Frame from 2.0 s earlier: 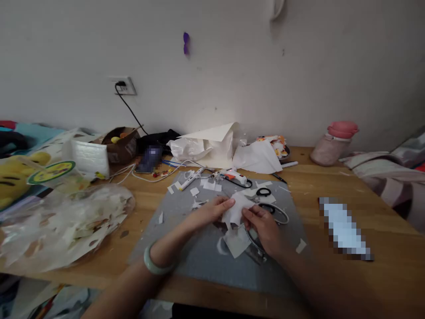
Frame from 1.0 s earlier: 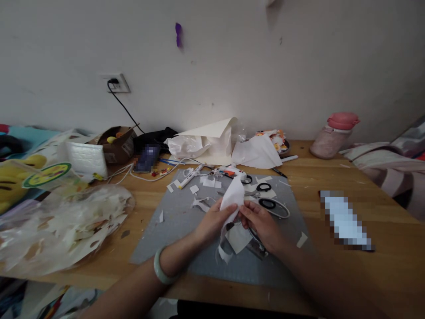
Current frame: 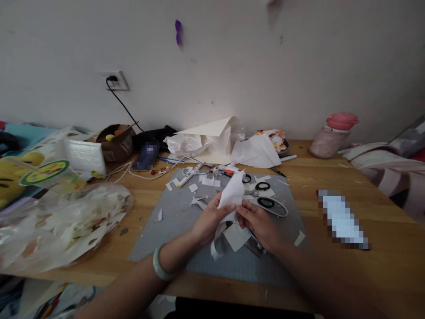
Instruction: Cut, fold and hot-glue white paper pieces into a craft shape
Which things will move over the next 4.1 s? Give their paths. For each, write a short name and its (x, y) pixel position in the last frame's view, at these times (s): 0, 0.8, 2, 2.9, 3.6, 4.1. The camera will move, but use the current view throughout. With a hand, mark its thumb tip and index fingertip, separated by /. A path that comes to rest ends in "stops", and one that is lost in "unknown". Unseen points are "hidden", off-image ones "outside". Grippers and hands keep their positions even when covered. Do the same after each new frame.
left hand: (237, 205)/(234, 196) (240, 208)/(234, 197) (237, 202)/(233, 203) (233, 199)/(231, 205) (233, 200)/(232, 206) (230, 197)/(231, 206)

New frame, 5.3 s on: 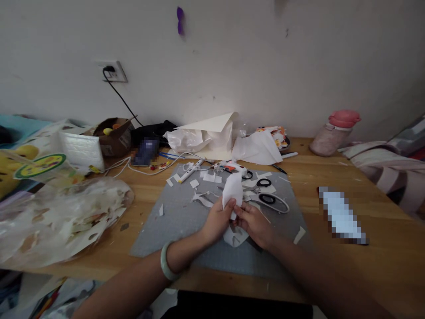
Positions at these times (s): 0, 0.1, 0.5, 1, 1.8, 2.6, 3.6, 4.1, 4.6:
thin white paper sheet: (232, 193) (231, 194) (235, 194) (234, 192) (234, 192) (231, 191) (231, 191) (195, 174) (190, 187)
left hand: (239, 199)/(235, 202) (237, 197)/(235, 203) (241, 199)/(237, 205) (239, 198)/(237, 205) (240, 199)/(236, 202) (235, 195)/(235, 204) (235, 194)/(232, 204) (197, 186)/(190, 181) (254, 245)/(241, 221)
right hand: (232, 208)/(232, 211) (235, 207)/(236, 212) (235, 208)/(236, 213) (236, 207)/(235, 212) (234, 207)/(232, 209) (238, 204)/(238, 212) (242, 202)/(245, 212) (265, 184)/(266, 190) (254, 191)/(256, 191)

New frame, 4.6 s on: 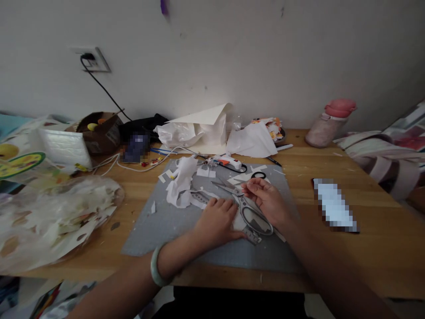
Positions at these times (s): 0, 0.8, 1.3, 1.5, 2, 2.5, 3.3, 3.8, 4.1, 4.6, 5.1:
thin white paper sheet: (181, 182) (181, 182) (181, 182) (181, 182) (181, 182) (181, 182) (181, 182) (178, 179) (197, 188) (234, 210) (236, 206)
small folded white paper piece: (233, 210) (233, 203) (231, 200) (229, 201) (228, 199) (228, 199) (230, 207) (228, 210) (228, 211) hidden hidden
left hand: (248, 237)/(235, 214) (234, 211)/(234, 197) (231, 207)/(232, 195) (232, 205)/(232, 195) (232, 203)/(232, 193) (233, 201)/(233, 193) (232, 198)/(228, 199) (180, 179)/(172, 171) (196, 169)/(199, 171) (228, 196)/(227, 192) (221, 204)/(223, 190)
right hand: (247, 184)/(250, 184) (240, 192)/(243, 193) (241, 199)/(236, 201) (241, 201)/(232, 200) (242, 200)/(233, 202) (238, 198)/(230, 203) (235, 200)/(236, 206) (237, 204)/(231, 205) (235, 202)/(232, 202) (242, 190)/(246, 197) (252, 182)/(248, 181)

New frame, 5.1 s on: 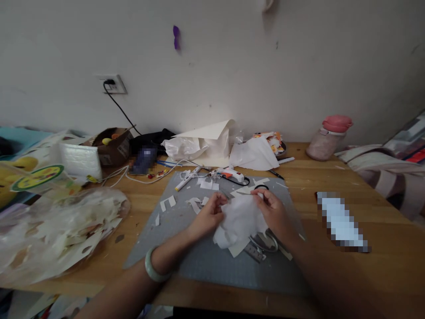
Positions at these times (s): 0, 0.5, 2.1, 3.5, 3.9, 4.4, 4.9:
thin white paper sheet: (239, 220) (236, 207) (218, 175) (215, 176) (213, 179) (214, 178) (203, 177)
large white-handled scissors: (260, 233) (260, 233) (270, 196) (238, 217) (234, 217) (234, 215) (239, 212)
left hand: (224, 218)/(226, 203) (221, 200)/(228, 200) (208, 189)/(207, 177) (215, 197)/(202, 175) (216, 197)/(198, 175) (212, 196)/(199, 171) (199, 190)/(196, 167)
right hand: (254, 196)/(250, 195) (260, 197)/(252, 197) (277, 204)/(259, 207) (259, 239)/(239, 238) (256, 243)/(233, 234) (251, 241)/(232, 223) (264, 230)/(241, 229)

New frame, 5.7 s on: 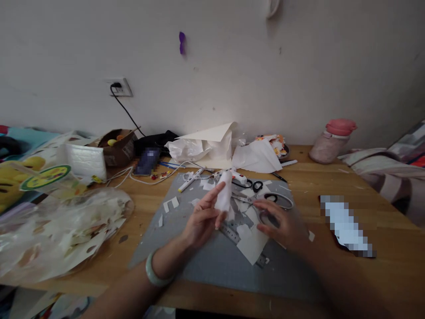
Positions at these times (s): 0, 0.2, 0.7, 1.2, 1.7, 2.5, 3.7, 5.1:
thin white paper sheet: (224, 195) (237, 204) (255, 209) (253, 216) (258, 225) (257, 217) (245, 208) (249, 216)
large white-handled scissors: (260, 204) (280, 209) stops
smartphone with lit screen: (346, 226) (346, 226) (346, 226) (346, 226) (346, 226) (346, 226) (349, 223) (348, 218)
left hand: (221, 212)/(224, 185) (229, 227)/(237, 196) (238, 211)/(234, 205) (248, 222)/(242, 236) (251, 238)/(240, 258) (249, 225)/(242, 243) (242, 214)/(236, 231) (250, 236)/(252, 250)
right hand: (256, 223)/(252, 206) (257, 220)/(233, 231) (252, 221)/(251, 220) (246, 231)/(244, 230) (260, 245)/(266, 262) (254, 238)/(248, 241) (341, 237)/(360, 226) (253, 252)/(250, 243)

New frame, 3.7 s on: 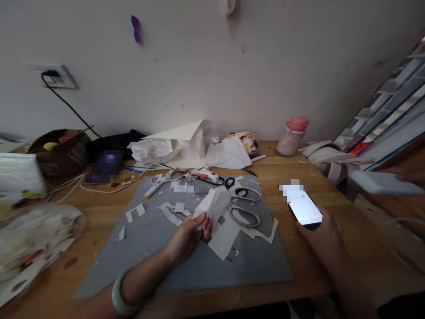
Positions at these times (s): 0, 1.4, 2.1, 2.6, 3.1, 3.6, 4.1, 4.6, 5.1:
thin white paper sheet: (212, 206) (216, 213) (213, 205) (214, 206) (206, 206) (204, 203) (214, 211) (215, 211) (214, 206)
smartphone with lit screen: (302, 206) (291, 204) (291, 204) (291, 204) (291, 204) (291, 204) (291, 204) hidden hidden
left hand: (208, 213)/(204, 230) (215, 234)/(219, 246) (209, 214)/(211, 228) (208, 212)/(205, 231) (209, 215)/(207, 237) (206, 213)/(213, 221) (198, 209)/(199, 206) (147, 175)/(155, 181) (219, 223)/(219, 213)
right hand: (298, 219)/(312, 207) (219, 248)/(218, 240) (218, 217)/(228, 225) (213, 214)/(209, 242) (211, 216)/(211, 224) (216, 208)/(213, 240) (214, 212)/(215, 237) (216, 209)/(218, 227) (214, 213)/(224, 226)

